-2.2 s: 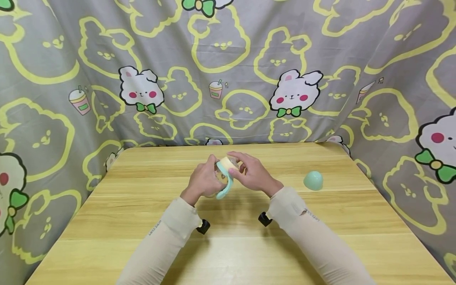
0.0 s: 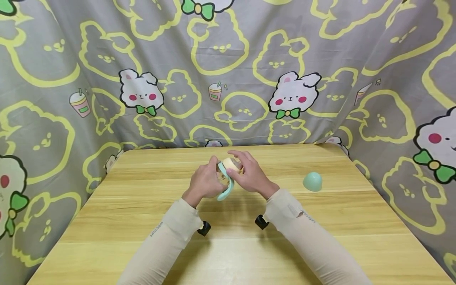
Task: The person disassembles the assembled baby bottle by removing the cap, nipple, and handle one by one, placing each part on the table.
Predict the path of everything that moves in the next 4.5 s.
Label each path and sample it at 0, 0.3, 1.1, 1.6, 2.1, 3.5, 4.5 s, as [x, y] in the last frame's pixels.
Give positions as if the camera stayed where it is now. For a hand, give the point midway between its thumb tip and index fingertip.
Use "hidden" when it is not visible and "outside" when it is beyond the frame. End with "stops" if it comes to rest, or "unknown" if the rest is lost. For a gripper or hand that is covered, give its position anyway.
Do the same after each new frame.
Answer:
cream nipple collar with straw: [230, 165] [231, 164] [233, 164] [234, 162] [231, 161] [235, 161] [240, 157]
right hand: [228, 161] [228, 161] [228, 163] [230, 159] [229, 161] [232, 159] [237, 155]

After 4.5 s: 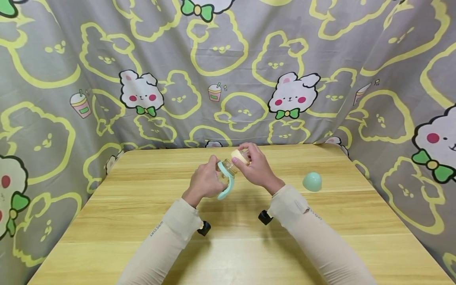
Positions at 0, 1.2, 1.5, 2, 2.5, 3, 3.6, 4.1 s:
cream nipple collar with straw: [239, 157] [247, 150] [250, 148] [256, 145] [260, 145] [264, 147] [266, 150] [268, 153]
right hand: [236, 155] [243, 148] [246, 146] [253, 142] [257, 141] [261, 144] [263, 148] [266, 151]

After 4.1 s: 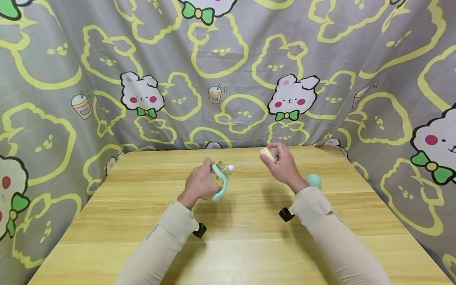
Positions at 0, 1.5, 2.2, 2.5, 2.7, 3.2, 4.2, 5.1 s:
cream nipple collar with straw: [268, 154] [260, 166] [262, 169] [266, 170] [268, 171] [274, 174] [279, 178] [279, 180]
right hand: [266, 152] [256, 163] [258, 167] [262, 167] [265, 169] [270, 170] [277, 177] [277, 178]

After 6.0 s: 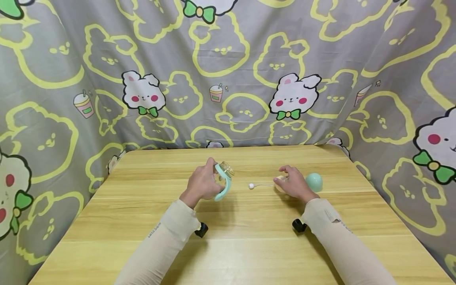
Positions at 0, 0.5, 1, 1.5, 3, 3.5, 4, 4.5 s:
mint green bottle handle ring: [224, 174] [223, 174] [223, 174] [225, 172] [226, 167] stops
right hand: [278, 175] [279, 172] [276, 165] [258, 167] [234, 179] [234, 177] stops

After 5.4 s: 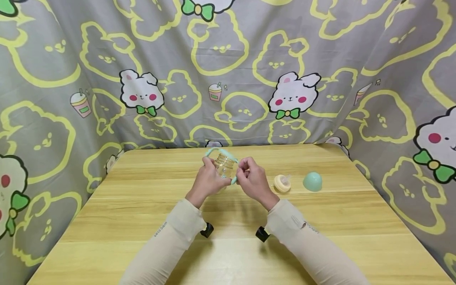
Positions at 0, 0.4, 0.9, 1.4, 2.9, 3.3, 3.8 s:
clear baby bottle body: [224, 167] [224, 168] [222, 168] [220, 169] [215, 166] [214, 165] [212, 164]
mint green bottle handle ring: [227, 155] [229, 154] [233, 154] [235, 158] [232, 163] [230, 165] [229, 167]
left hand: [223, 173] [222, 174] [221, 174] [220, 173] [216, 171] [215, 170] [213, 169]

